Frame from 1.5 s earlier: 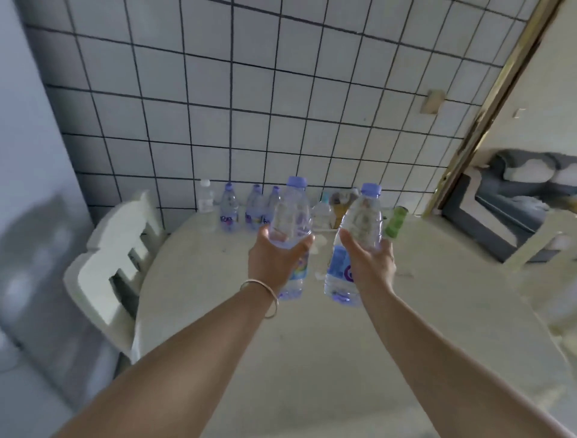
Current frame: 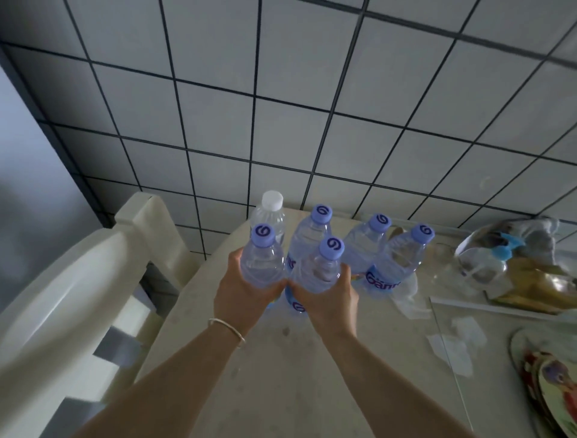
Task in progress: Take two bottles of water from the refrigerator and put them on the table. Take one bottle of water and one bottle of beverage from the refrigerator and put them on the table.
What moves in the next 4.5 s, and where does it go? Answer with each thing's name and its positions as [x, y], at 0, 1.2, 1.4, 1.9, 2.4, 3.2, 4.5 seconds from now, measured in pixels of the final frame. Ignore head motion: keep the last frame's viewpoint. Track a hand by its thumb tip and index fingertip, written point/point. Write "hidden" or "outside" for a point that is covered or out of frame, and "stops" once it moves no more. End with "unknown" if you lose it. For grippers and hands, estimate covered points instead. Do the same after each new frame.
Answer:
blue-capped water bottle with colorful label: [262, 268] [265, 282] [265, 282] [265, 282] [265, 282] [265, 282] hidden
blue-capped water bottle with blue label: [317, 275] [311, 293] [311, 293] [311, 293] [311, 293] [311, 293] hidden
left hand: [293, 283]/[256, 252] [295, 323]/[237, 270] [315, 412]/[258, 345] unknown
right hand: [286, 281]/[323, 263] [335, 336]/[368, 283] outside/[425, 349] unknown

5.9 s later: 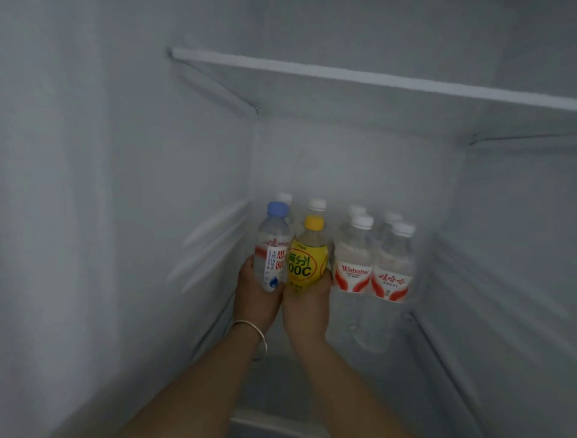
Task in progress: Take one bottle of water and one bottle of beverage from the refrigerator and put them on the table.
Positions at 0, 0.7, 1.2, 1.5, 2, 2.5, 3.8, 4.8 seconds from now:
blue-capped water bottle with white label: [272, 255] [266, 263] hidden hidden hidden hidden hidden outside
yellow beverage bottle: [307, 265] [314, 274] hidden hidden hidden hidden hidden outside
left hand: [289, 282]/[279, 260] [291, 289]/[260, 285] unknown

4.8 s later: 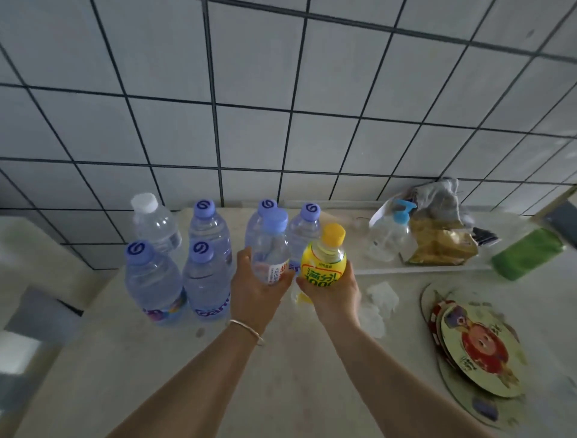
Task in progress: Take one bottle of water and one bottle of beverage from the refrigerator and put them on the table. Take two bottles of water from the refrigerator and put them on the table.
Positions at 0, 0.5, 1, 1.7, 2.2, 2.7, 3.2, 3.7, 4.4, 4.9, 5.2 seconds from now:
blue-capped water bottle with white label: [271, 254] [267, 260] [262, 262] [265, 280] [265, 280] [265, 280] [265, 280] [265, 280] hidden hidden hidden
yellow beverage bottle: [322, 266] [308, 268] [308, 270] [309, 279] [309, 279] [309, 279] [309, 279] [309, 279] hidden hidden hidden
left hand: [290, 271]/[262, 253] [285, 277]/[260, 257] [287, 290]/[254, 268] outside unknown
right hand: [297, 276]/[324, 259] [285, 275]/[312, 253] [299, 299]/[320, 273] outside unknown

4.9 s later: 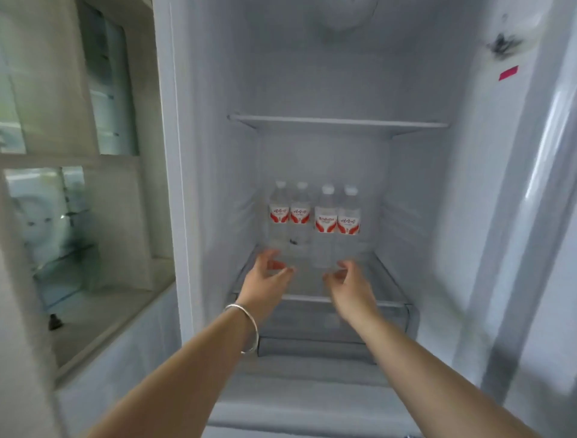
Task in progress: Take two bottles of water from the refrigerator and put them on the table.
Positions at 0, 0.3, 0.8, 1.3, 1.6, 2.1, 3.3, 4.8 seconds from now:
left hand: [293, 266]/[284, 251] [310, 246]/[298, 232] [334, 230]/[314, 216] [336, 231]/[323, 225] [334, 227]/[322, 222] [329, 228]/[318, 223] unknown
right hand: [324, 271]/[337, 260] [332, 256]/[345, 252] [335, 230]/[350, 223] [335, 232]/[347, 230] [336, 234]/[350, 230] [331, 229]/[348, 226] unknown

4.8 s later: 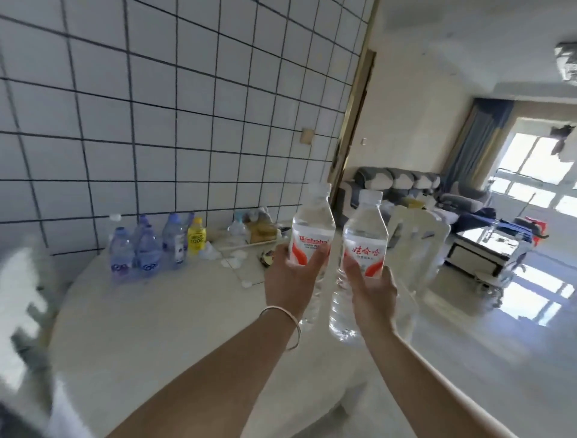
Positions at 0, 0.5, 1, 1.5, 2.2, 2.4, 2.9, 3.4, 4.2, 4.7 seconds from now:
white-capped water bottle with red Wahaha label: [310, 250] [203, 229] [145, 231] [128, 251] [129, 255] [127, 259] stops
white-capped water bottle with red label: [361, 263] [248, 225] [174, 228] [160, 252] [154, 253] [152, 255] stops
left hand: [328, 242]/[307, 245] [214, 229]/[201, 230] [161, 233]/[141, 229] [143, 253]/[123, 252] [146, 260]/[125, 256] [144, 262]/[131, 263] [144, 251]/[118, 243] [190, 253]/[171, 242] [188, 365]/[197, 367] outside
right hand: [345, 253]/[360, 265] [238, 222]/[245, 227] [161, 234]/[173, 227] [148, 264]/[159, 250] [140, 268]/[152, 251] [139, 270]/[152, 253] [167, 252]/[178, 240] [208, 255]/[216, 246] [248, 353]/[255, 332] outside

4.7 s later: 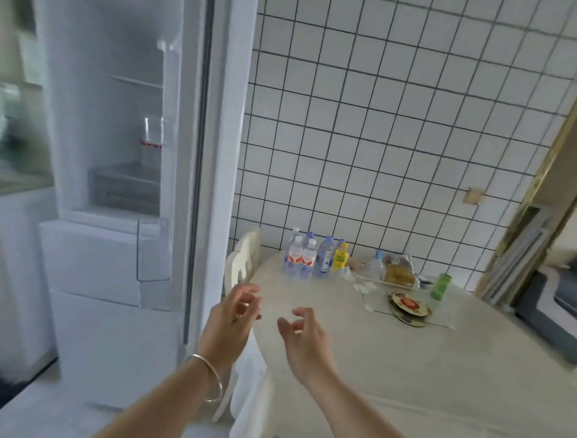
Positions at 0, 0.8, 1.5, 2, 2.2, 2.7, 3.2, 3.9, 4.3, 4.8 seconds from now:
white-capped water bottle with red label: hidden [149, 141] [149, 141] [149, 141] [149, 141] [149, 141] [149, 142] [145, 143] [142, 143] [123, 139]
white-capped water bottle with red label: hidden [161, 143] [161, 143] [161, 143] [161, 143] [161, 143] [162, 144] [160, 147] [161, 149] [142, 143]
left hand: [262, 297]/[264, 296] [42, 216]/[44, 208] [69, 158]/[70, 152] [110, 147]/[112, 141] [131, 154]/[131, 149] [141, 148]/[138, 146] [154, 140]/[150, 140] [149, 142]/[149, 144] [144, 141]/[142, 145] [124, 136]/[125, 142]
right hand: [280, 315]/[290, 308] [41, 222]/[50, 213] [95, 154]/[101, 152] [128, 156]/[136, 156] [136, 159]/[148, 160] [148, 147]/[163, 147] [153, 139]/[168, 136] [147, 143]/[160, 145] [148, 148]/[163, 146] [127, 142]/[140, 143]

